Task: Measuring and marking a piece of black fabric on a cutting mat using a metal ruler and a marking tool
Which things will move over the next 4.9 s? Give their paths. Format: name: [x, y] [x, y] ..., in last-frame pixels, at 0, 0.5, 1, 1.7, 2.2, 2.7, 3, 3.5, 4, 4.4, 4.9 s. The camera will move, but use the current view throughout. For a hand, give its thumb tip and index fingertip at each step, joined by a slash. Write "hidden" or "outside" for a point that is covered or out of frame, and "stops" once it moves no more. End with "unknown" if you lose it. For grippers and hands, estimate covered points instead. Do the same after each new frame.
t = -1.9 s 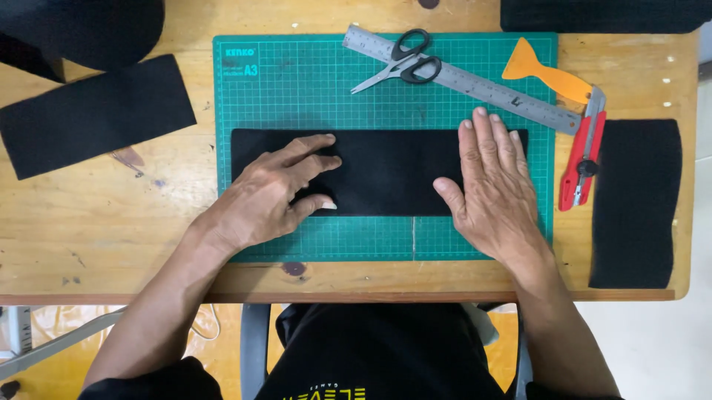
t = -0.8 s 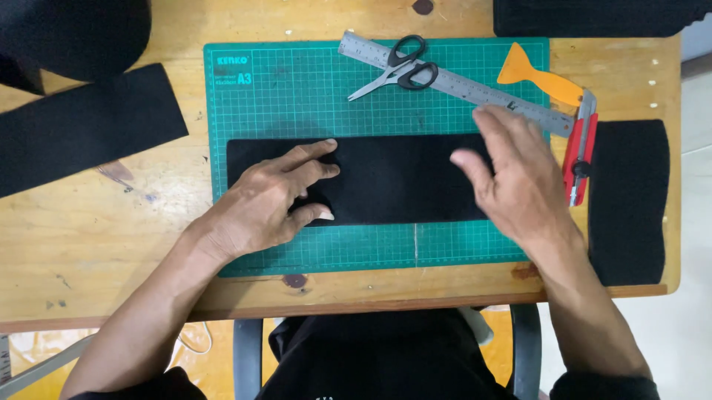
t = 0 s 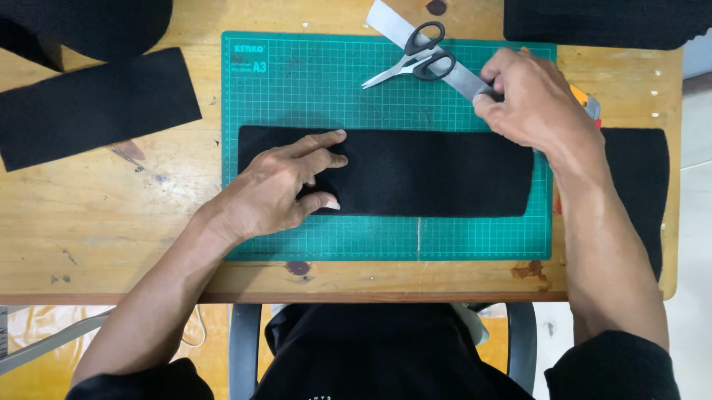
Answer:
metal ruler: [465, 82] [529, 52] [345, 155] [339, 156] [329, 154] stops
left hand: [331, 203]/[345, 161] [331, 205]/[345, 164] [328, 201]/[330, 167] [353, 209]/[345, 135] [328, 195]/[335, 135] [333, 195]/[339, 130] [334, 197]/[340, 129] [336, 195]/[341, 130] [336, 197]/[341, 133] [336, 223]/[338, 128] [338, 221]/[338, 127]
right hand: [481, 98]/[486, 80] [533, 70]/[541, 84] [345, 175]/[355, 164] [406, 202]/[398, 155] [430, 201]/[427, 153] [431, 201]/[430, 151] [431, 201]/[430, 152] [446, 195]/[445, 163] [447, 212]/[454, 180] [447, 212]/[454, 181] [481, 206]/[473, 190]

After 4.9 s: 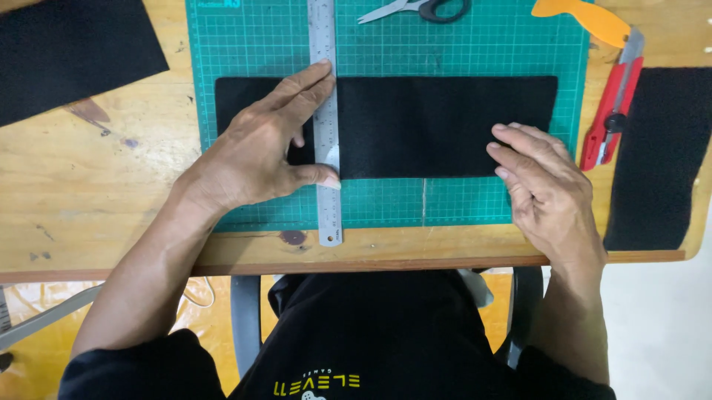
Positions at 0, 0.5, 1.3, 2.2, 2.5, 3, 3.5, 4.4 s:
left hand: [334, 187]/[330, 75] [332, 183]/[331, 77] [331, 185]/[330, 78] [332, 188]/[328, 82] [333, 189]/[328, 83] [332, 191]/[327, 107] stops
right hand: [496, 166]/[488, 148] [554, 188]/[544, 172] [505, 215]/[496, 192] [412, 222]/[390, 206] [394, 208]/[365, 196] [387, 189]/[365, 158] [367, 211]/[347, 167] [322, 247]/[353, 163]

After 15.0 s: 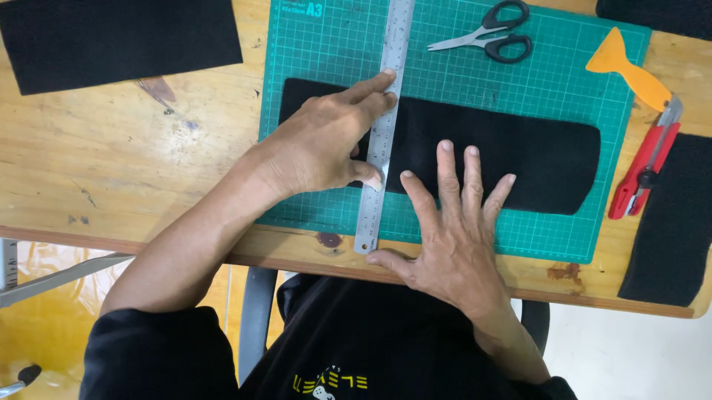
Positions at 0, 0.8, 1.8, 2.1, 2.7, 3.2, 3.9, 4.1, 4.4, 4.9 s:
red utility knife: [647, 159] [647, 159] [647, 159] [647, 159] [647, 159] [647, 159] [653, 154] [662, 160] [597, 177] [425, 173]
left hand: [374, 185]/[392, 96] [374, 187]/[391, 95] [375, 186]/[391, 96] [375, 186]/[392, 96] [368, 188]/[388, 100] [373, 189]/[383, 115] stops
right hand: [365, 258]/[404, 175] [363, 257]/[405, 175] [363, 250]/[405, 176] [363, 250]/[404, 177] [363, 251]/[404, 176] [371, 248]/[412, 173] [635, 160]/[670, 153] [649, 168]/[704, 148] [584, 176]/[605, 139] [420, 158]/[423, 115]

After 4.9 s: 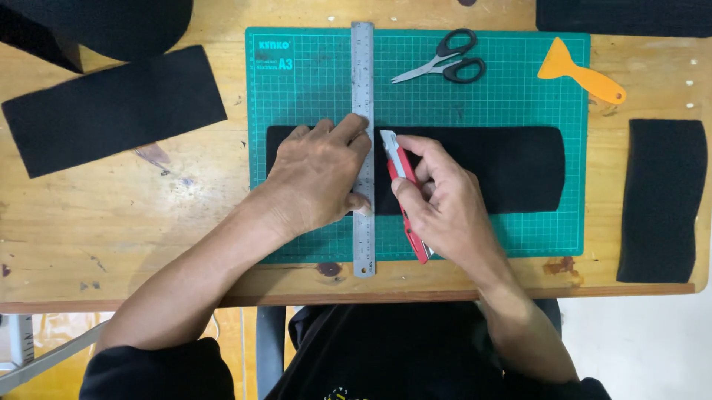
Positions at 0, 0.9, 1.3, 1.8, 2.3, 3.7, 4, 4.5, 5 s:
metal ruler: [364, 149] [362, 148] [362, 147] [363, 148] [364, 147] [363, 152] [359, 149] [334, 73] [321, 86]
red utility knife: [405, 194] [383, 179] [379, 179] [380, 181] [548, 132] [639, 164] stops
left hand: [362, 207]/[360, 147] [360, 202]/[361, 148] [358, 198]/[362, 147] [356, 199]/[364, 146] [368, 212]/[364, 142] [383, 129]/[343, 94] [378, 131]/[348, 102] [335, 69]/[334, 75] [342, 78]/[365, 81]
right hand: [398, 181]/[395, 142] [381, 177]/[380, 133] [379, 181]/[379, 134] [380, 181]/[378, 133] [541, 136]/[555, 98] [535, 154]/[562, 112] [536, 154]/[561, 113] [535, 154]/[559, 115] [530, 133]/[565, 89]

